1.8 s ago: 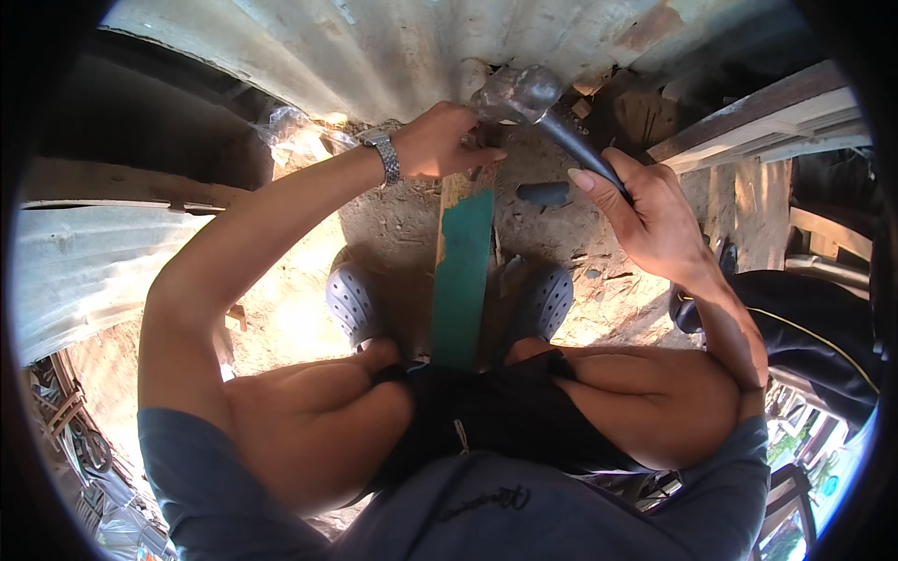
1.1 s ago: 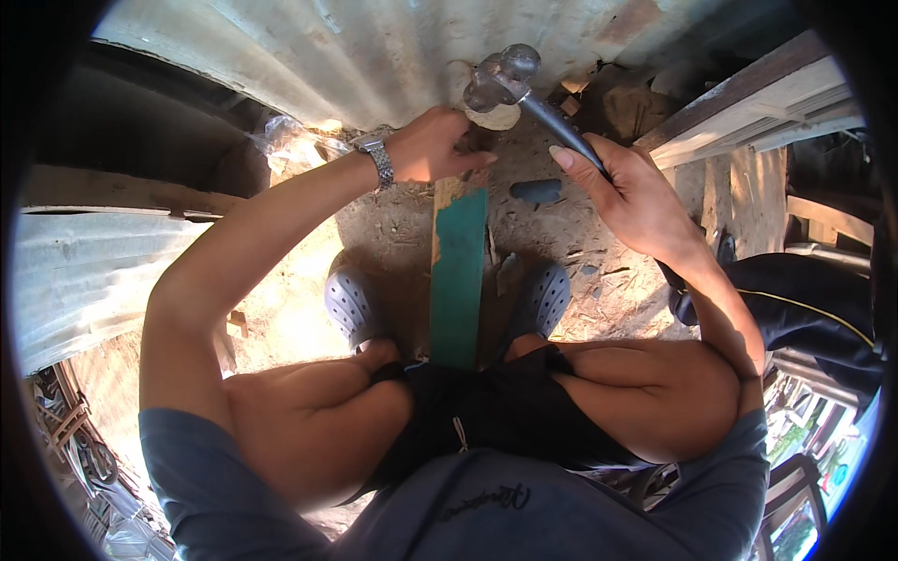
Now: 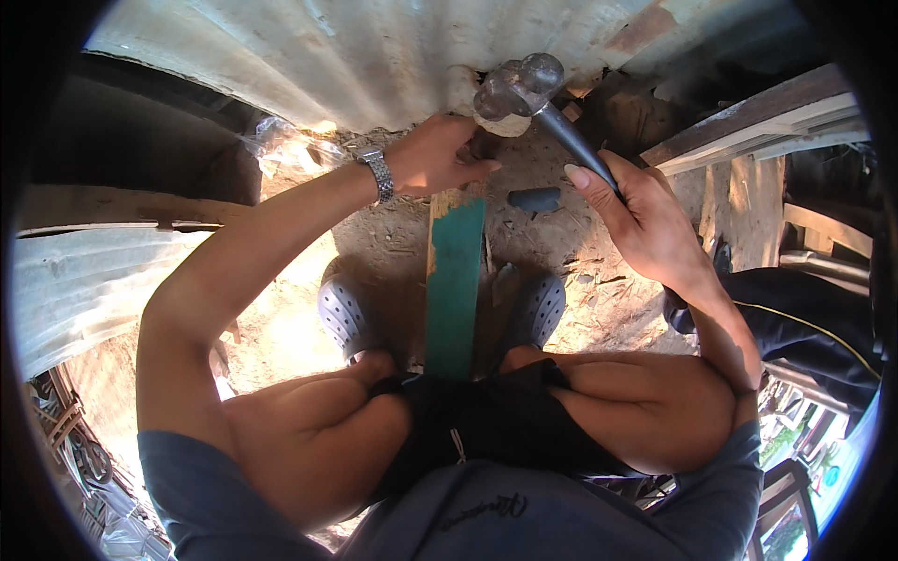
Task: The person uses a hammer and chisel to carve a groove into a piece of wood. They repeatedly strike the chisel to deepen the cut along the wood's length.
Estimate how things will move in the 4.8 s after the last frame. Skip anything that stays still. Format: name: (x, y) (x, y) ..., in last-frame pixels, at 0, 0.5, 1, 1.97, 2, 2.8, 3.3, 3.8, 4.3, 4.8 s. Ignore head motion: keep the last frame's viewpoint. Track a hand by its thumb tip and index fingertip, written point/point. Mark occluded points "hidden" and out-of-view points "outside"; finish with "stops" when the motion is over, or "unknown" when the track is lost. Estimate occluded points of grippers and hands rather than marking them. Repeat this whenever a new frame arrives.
ball-peen hammer with black handle: (558, 126) (550, 136) (540, 146) (587, 150) (584, 150) (596, 157) (586, 188) (592, 185) (575, 201) (684, 163)
chisel with round wooden handle: (497, 129) (489, 137) (469, 143) (504, 147) (501, 148) (513, 150) (505, 189) (520, 183) (510, 178) (524, 166)
left hand: (494, 168)/(475, 149) (506, 158)/(507, 128) (486, 164)/(505, 122) (520, 177)/(519, 126) (519, 177)/(518, 124) (520, 184)/(525, 132) (513, 211)/(534, 155) (529, 211)/(546, 162) (529, 211)/(550, 162) (527, 205)/(535, 165)
right hand: (575, 177)/(583, 179) (575, 177)/(595, 194) (569, 191)/(581, 192) (608, 180)/(607, 170) (605, 182)/(604, 174) (593, 188)/(585, 138) (581, 214)/(580, 185) (573, 201)/(581, 135) (545, 215)/(545, 156) (624, 183)/(630, 103)

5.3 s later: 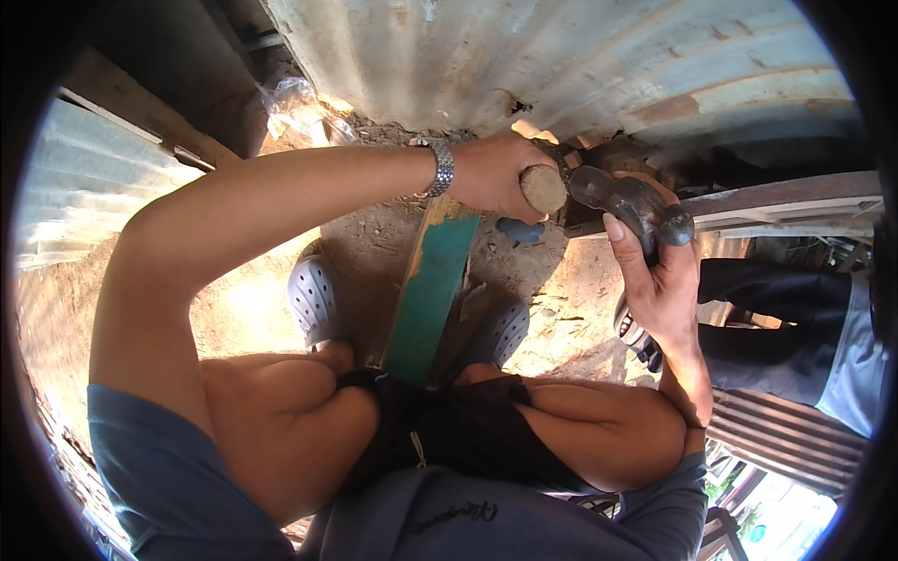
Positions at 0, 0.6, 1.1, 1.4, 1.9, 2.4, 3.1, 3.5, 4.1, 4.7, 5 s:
ball-peen hammer with black handle: (643, 222) (598, 219) (529, 294) (549, 284) (540, 286) (541, 284) (541, 288) stops
chisel with round wooden handle: (540, 188) (527, 167) (487, 122) (504, 136) (506, 137) (506, 142) (510, 142) (515, 150) stops
left hand: (537, 224)/(551, 193) (528, 201)/(538, 174) (511, 154)/(508, 137) (525, 171)/(522, 156) (523, 166)/(523, 154) (527, 178)/(522, 158) (531, 181)/(525, 155) (535, 187)/(531, 165) (534, 188)/(531, 164) (526, 183)/(528, 164) (527, 186)/(532, 172)
right hand: (600, 224)/(619, 172) (568, 226)/(578, 216) (535, 311)/(544, 300) (548, 297)/(564, 293) (543, 300)/(559, 292) (547, 298)/(561, 293) (544, 303)/(558, 295) stops

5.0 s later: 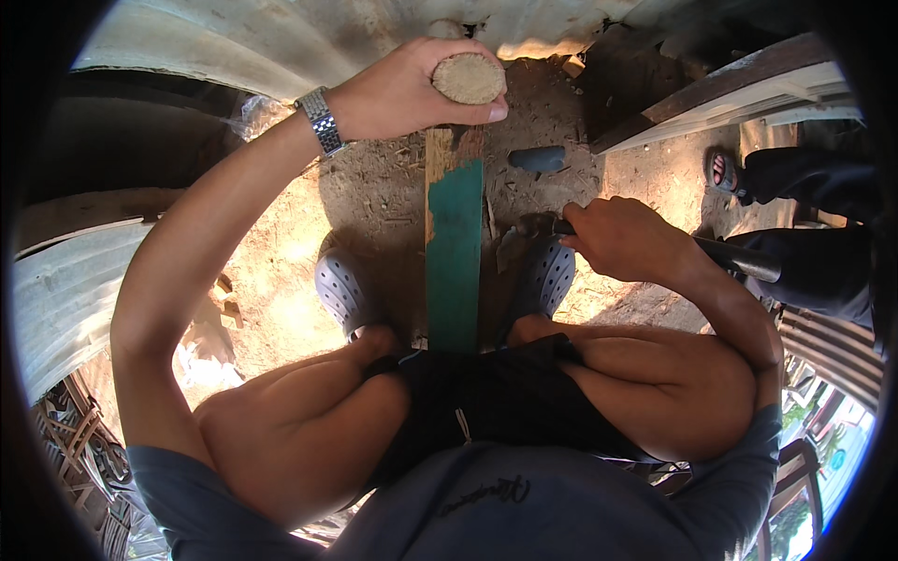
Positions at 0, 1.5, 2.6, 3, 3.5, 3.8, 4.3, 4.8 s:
ball-peen hammer with black handle: (561, 227) (608, 89) (606, 204) (636, 175) (627, 183) (612, 181) (592, 136) (561, 122)
chisel with round wooden handle: (467, 83) (508, 102) (463, 87) (477, 92) (475, 88) (472, 85) (472, 105) (472, 121)
left hand: (493, 112)/(496, 94) (518, 151)/(511, 101) (493, 119)/(479, 88) (504, 126)/(491, 89) (501, 123)/(491, 91) (496, 120)/(488, 84) (498, 146)/(501, 91) (501, 157)/(496, 108)
right hand: (569, 243)/(584, 229) (584, 107)/(593, 109) (597, 221)/(604, 205) (613, 200)/(620, 179) (599, 211)/(605, 183) (586, 205)/(594, 182) (551, 163)/(554, 139) (557, 148)/(553, 123)

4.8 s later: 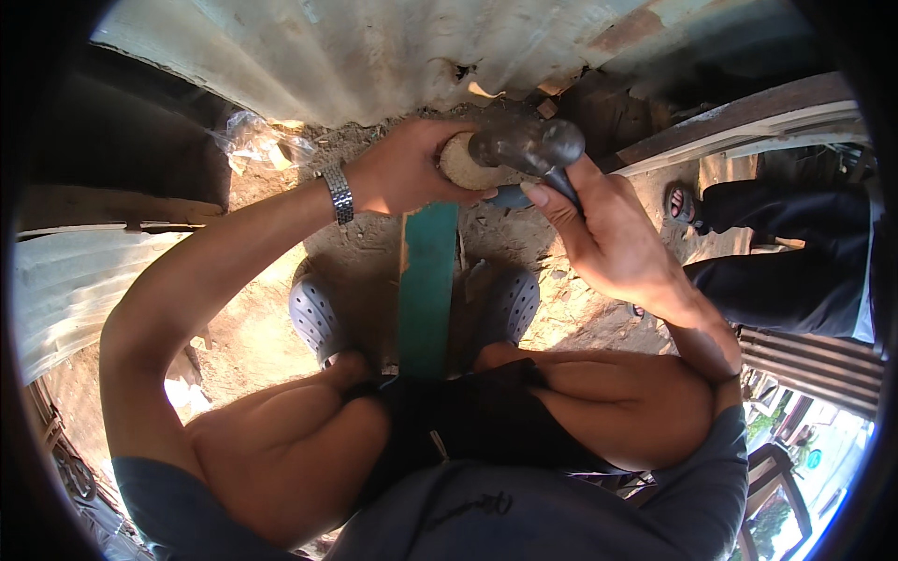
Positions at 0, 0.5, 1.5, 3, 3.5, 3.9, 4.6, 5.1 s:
ball-peen hammer with black handle: (550, 173) (549, 175) (727, 223) (525, 176) (562, 174) (581, 174) (615, 162) (577, 168)
chisel with round wooden handle: (463, 163) (458, 167) (477, 151) hidden (470, 148) (478, 153) (481, 149) (488, 157)
left hand: (488, 198)/(485, 151) (484, 203)/(489, 152) (491, 193)/(487, 154) (463, 181)/(460, 168) (500, 182)/(504, 156) (508, 180)/(507, 161) (506, 176)/(500, 160) (512, 183)/(509, 162)
right hand: (545, 196)/(542, 172) (533, 194)/(549, 182) (740, 268)/(747, 233) (525, 205)/(540, 197) (558, 197)/(579, 199) (563, 193)/(572, 184) (588, 175)/(602, 187) (567, 193)/(585, 201)

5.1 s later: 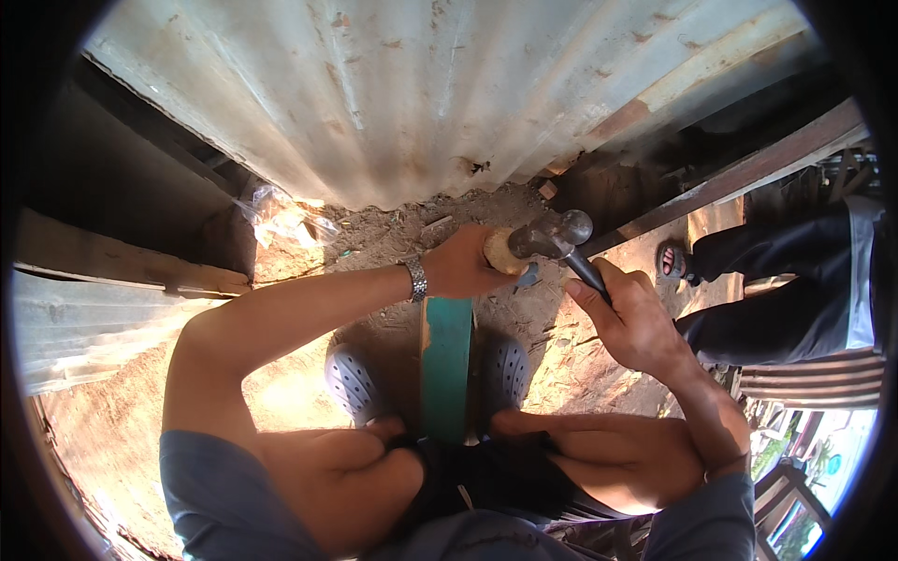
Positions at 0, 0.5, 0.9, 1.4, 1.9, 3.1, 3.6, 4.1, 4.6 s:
ball-peen hammer with black handle: (579, 265) (584, 255) (572, 256) (601, 244) (595, 257) (566, 302) (602, 275) (580, 232) (570, 210)
chisel with round wooden handle: (502, 251) (487, 237) (497, 244) (508, 255) (509, 254) (458, 209) (474, 209) (485, 207) (492, 217)
left hand: (523, 275)/(519, 255) (510, 259)/(505, 244) (523, 267)/(513, 247) (519, 279)/(514, 255) (518, 276)/(515, 252) (495, 224)/(482, 222) (507, 226)/(493, 227) (520, 227)/(506, 226) (522, 234)/(508, 228)
right hand: (572, 288)/(587, 290) (565, 279)/(574, 278) (562, 279)/(579, 288) (589, 265)/(603, 279) (577, 273)/(591, 286) (569, 319)/(583, 318) (599, 296)/(607, 303) (593, 235)/(589, 269) (577, 220)/(586, 253)

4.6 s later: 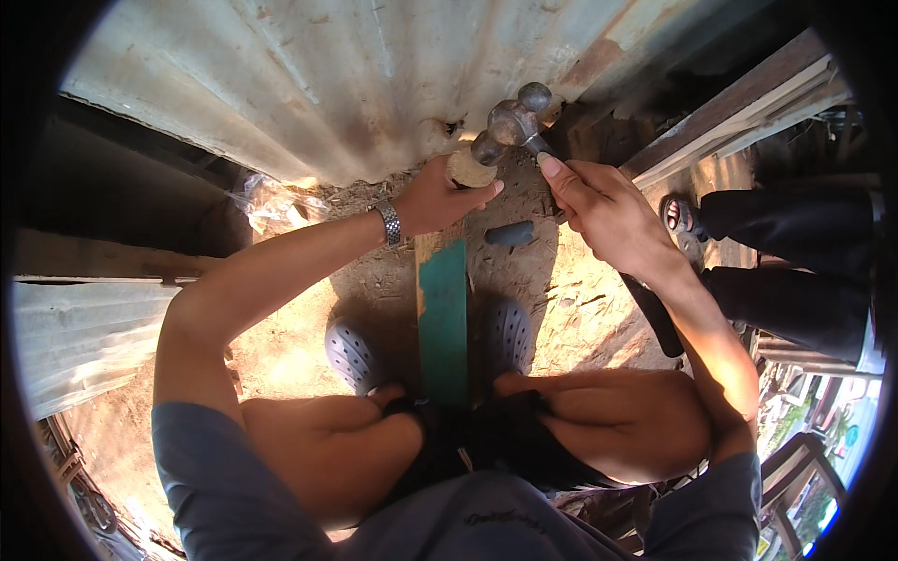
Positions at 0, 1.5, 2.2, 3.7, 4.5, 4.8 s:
ball-peen hammer with black handle: (540, 150) (522, 206) (537, 239) (584, 237) (617, 220) (611, 241)
chisel with round wooden handle: (469, 170) (445, 210) (455, 225) (497, 227) (491, 189) (507, 209)
left hand: (501, 184)/(489, 180) (488, 220)/(479, 187) (473, 227)/(467, 205) (496, 260)/(486, 216) (474, 221)/(484, 192) (485, 233)/(504, 208)
right hand: (546, 158)/(566, 195) (536, 223)/(548, 232) (539, 248)/(548, 246) (579, 252)/(592, 263) (600, 239)/(593, 234) (612, 260)/(612, 257)

